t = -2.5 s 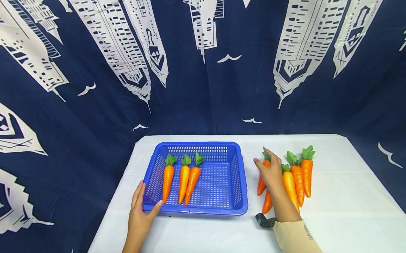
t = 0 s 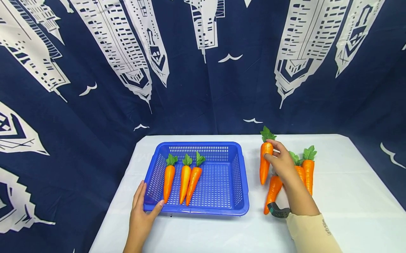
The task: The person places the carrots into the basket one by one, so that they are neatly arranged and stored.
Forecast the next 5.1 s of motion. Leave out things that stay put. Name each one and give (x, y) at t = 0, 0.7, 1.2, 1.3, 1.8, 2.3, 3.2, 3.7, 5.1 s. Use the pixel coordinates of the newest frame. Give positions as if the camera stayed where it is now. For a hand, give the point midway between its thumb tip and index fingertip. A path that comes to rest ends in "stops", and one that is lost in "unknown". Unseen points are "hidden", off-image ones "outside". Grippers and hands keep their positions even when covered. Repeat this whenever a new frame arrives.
orange toy carrot with green leaves: (265, 159) (255, 150) (240, 151) (237, 152) (222, 154) (210, 157) (204, 174) (205, 181) (206, 183)
right hand: (270, 146) (259, 137) (243, 138) (240, 138) (224, 140) (214, 145) (207, 165) (207, 172) (206, 159)

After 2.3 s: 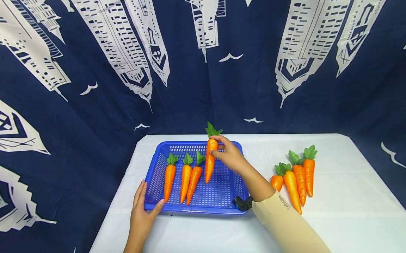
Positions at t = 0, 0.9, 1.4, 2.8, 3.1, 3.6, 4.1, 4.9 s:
orange toy carrot with green leaves: (211, 157) (204, 174) (205, 181) stops
right hand: (214, 145) (207, 164) (207, 172) (206, 158) (210, 147) (221, 139) (244, 141) (270, 158)

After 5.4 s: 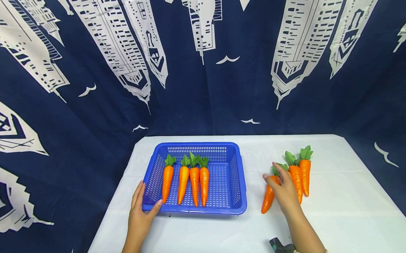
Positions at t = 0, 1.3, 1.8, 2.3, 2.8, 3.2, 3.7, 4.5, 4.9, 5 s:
orange toy carrot with green leaves: (270, 193) (261, 189) (265, 185) (266, 176) (255, 168) (245, 163) (232, 158) (210, 152) (198, 155) (197, 156)
right hand: (273, 168) (266, 176) (269, 172) (270, 162) (260, 154) (250, 149) (235, 143) (214, 139) (202, 144) (201, 145)

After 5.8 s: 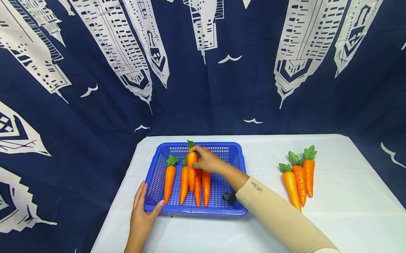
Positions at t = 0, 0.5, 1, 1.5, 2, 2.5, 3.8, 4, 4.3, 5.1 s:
orange toy carrot with green leaves: (192, 169) (191, 176) (191, 179) (192, 181) (193, 183) stops
right hand: (194, 159) (194, 166) (193, 170) (193, 170) (195, 172) (196, 170) (228, 142) (242, 141) (258, 145) (289, 161)

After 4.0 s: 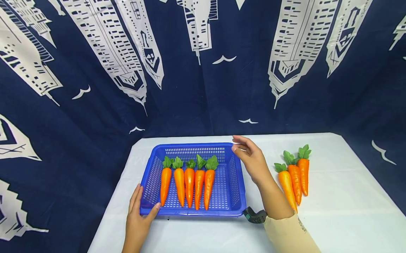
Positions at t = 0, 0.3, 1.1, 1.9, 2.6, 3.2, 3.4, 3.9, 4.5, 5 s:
yellow-orange toy carrot with green leaves: (287, 188) (287, 188) (287, 188) (285, 186) (282, 185) (278, 186) (276, 183) (267, 176) (252, 166) (233, 157)
right hand: (237, 142) (253, 145) (284, 160) (282, 171) (282, 176) (280, 171) (279, 168) (272, 159) (254, 149) (237, 141)

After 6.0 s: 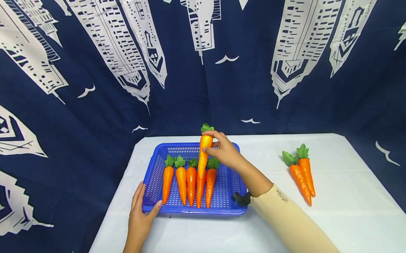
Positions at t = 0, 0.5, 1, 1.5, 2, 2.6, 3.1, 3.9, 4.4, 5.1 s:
yellow-orange toy carrot with green leaves: (204, 154) (197, 162) (195, 171) (195, 180) (195, 181) (195, 183) stops
right hand: (207, 142) (200, 151) (197, 162) (197, 170) (196, 171) (200, 173) (200, 176) (201, 151) (215, 138) (250, 137)

